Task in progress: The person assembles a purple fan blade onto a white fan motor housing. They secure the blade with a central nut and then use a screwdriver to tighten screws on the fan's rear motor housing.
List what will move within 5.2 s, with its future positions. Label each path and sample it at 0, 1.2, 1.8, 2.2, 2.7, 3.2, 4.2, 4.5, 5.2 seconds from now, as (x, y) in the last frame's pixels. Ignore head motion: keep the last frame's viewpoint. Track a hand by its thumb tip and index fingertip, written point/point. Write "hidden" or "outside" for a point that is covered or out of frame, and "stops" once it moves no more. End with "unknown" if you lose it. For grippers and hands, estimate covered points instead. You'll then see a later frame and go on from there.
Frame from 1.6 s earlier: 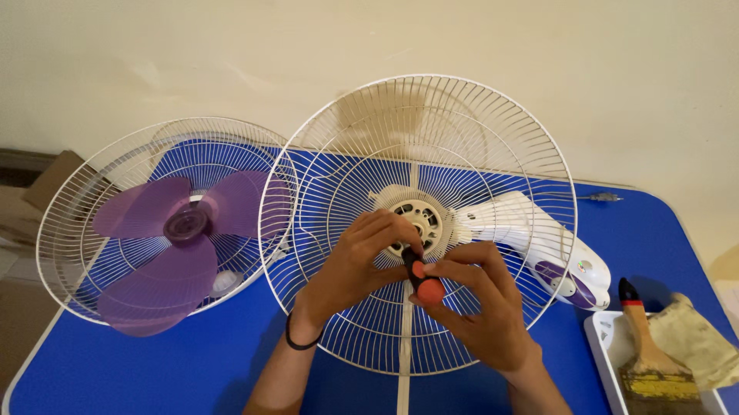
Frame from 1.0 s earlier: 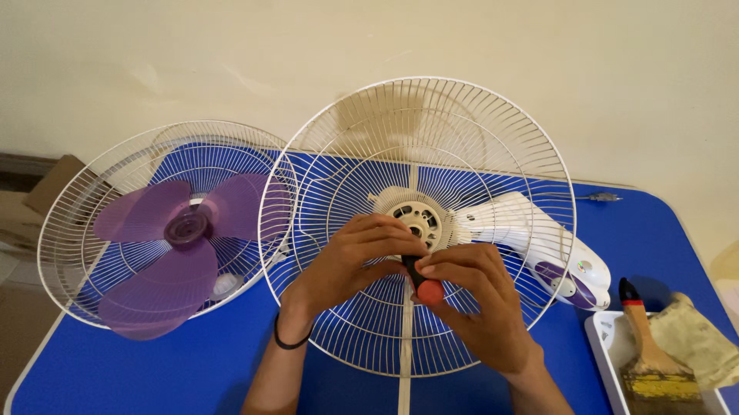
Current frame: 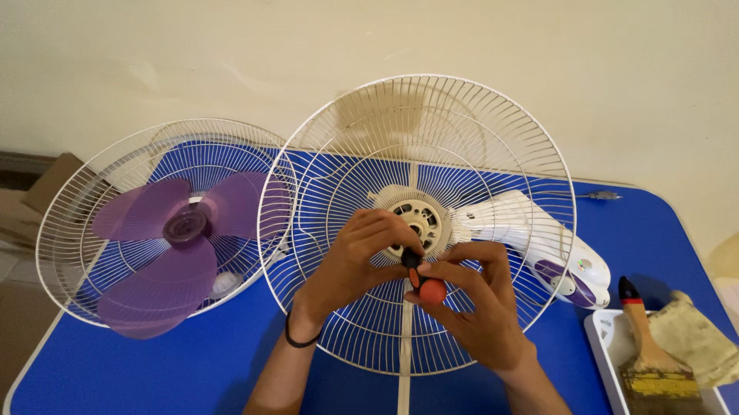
black and orange screwdriver: (416, 265) (427, 252) (419, 256) (409, 257) (414, 270) (410, 269) (424, 257) (432, 258) (442, 259)
left hand: (414, 278)/(418, 251) (374, 238)/(390, 218) (412, 268)/(424, 232) (409, 269)/(414, 241) (406, 279)/(419, 253) (413, 283)/(414, 253) (408, 258)/(406, 229) (383, 249)/(390, 222) (384, 240)/(384, 236)
right hand: (410, 301)/(423, 268) (445, 279)/(458, 249) (441, 275)/(435, 249) (415, 303)/(426, 259) (422, 299)/(417, 267) (408, 304)/(408, 275) (423, 290)/(437, 260) (433, 289)/(456, 258) (445, 285)/(481, 255)

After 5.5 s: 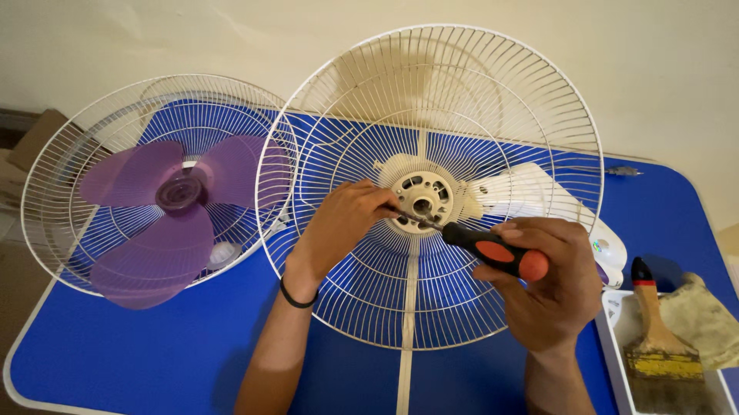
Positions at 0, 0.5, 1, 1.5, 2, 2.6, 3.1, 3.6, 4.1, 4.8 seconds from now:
black and orange screwdriver: (465, 237) (494, 227) (545, 246) (550, 271) (646, 314) (681, 327) (663, 327) (662, 326) (652, 317) (602, 333)
small metal screw: (394, 207) (398, 213) (430, 218) (512, 249) (602, 279) (646, 297) hidden hidden hidden (617, 279)
left hand: (395, 211)/(394, 211) (396, 214)/(397, 206) (422, 226)/(428, 214) (507, 258)/(505, 243) (598, 291)/(597, 274) (637, 306)/(640, 294) (618, 318)/(622, 299) (609, 318)/(620, 304) (611, 315)/(612, 304) (496, 329)/(491, 311)
right hand: (466, 264)/(514, 232) (515, 238)/(561, 217) (523, 222)/(541, 203) (518, 266)/(519, 240) (606, 306)/(613, 284) (653, 317)/(657, 304) (633, 310)/(642, 306) (634, 314)/(643, 307) (622, 307)/(626, 296) (556, 327)/(561, 308)

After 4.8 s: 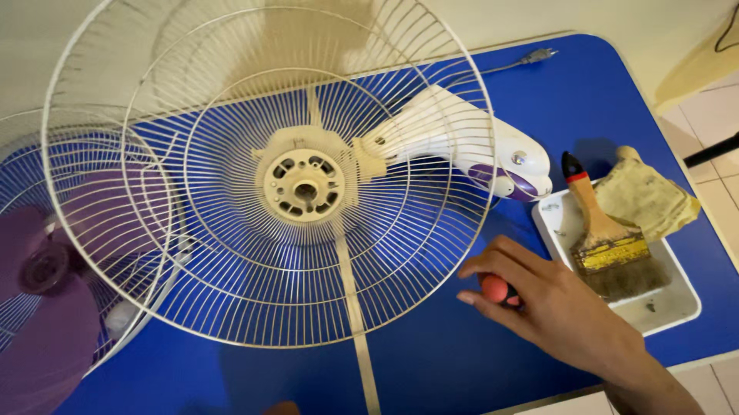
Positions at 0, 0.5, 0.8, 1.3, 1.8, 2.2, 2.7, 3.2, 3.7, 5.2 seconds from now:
black and orange screwdriver: (510, 295) (440, 350) (393, 367) (307, 315) (317, 287) (318, 281) (317, 271) (313, 277) stops
left hand: (375, 384)/(367, 356) outside outside/(239, 395) (261, 237)/(252, 224) (301, 249)/(307, 231) (302, 245)/(304, 231) (301, 239)/(304, 225) (301, 239)/(303, 226) (300, 240)/(303, 226) (308, 290)/(325, 256)
right hand: (464, 304)/(466, 278) (390, 374)/(387, 339) (349, 405)/(339, 374) outside (323, 389)/(310, 380) (331, 383)/(317, 367) (317, 370)/(313, 347) (313, 373)/(302, 356) (317, 374)/(303, 357) (316, 331)/(337, 305)

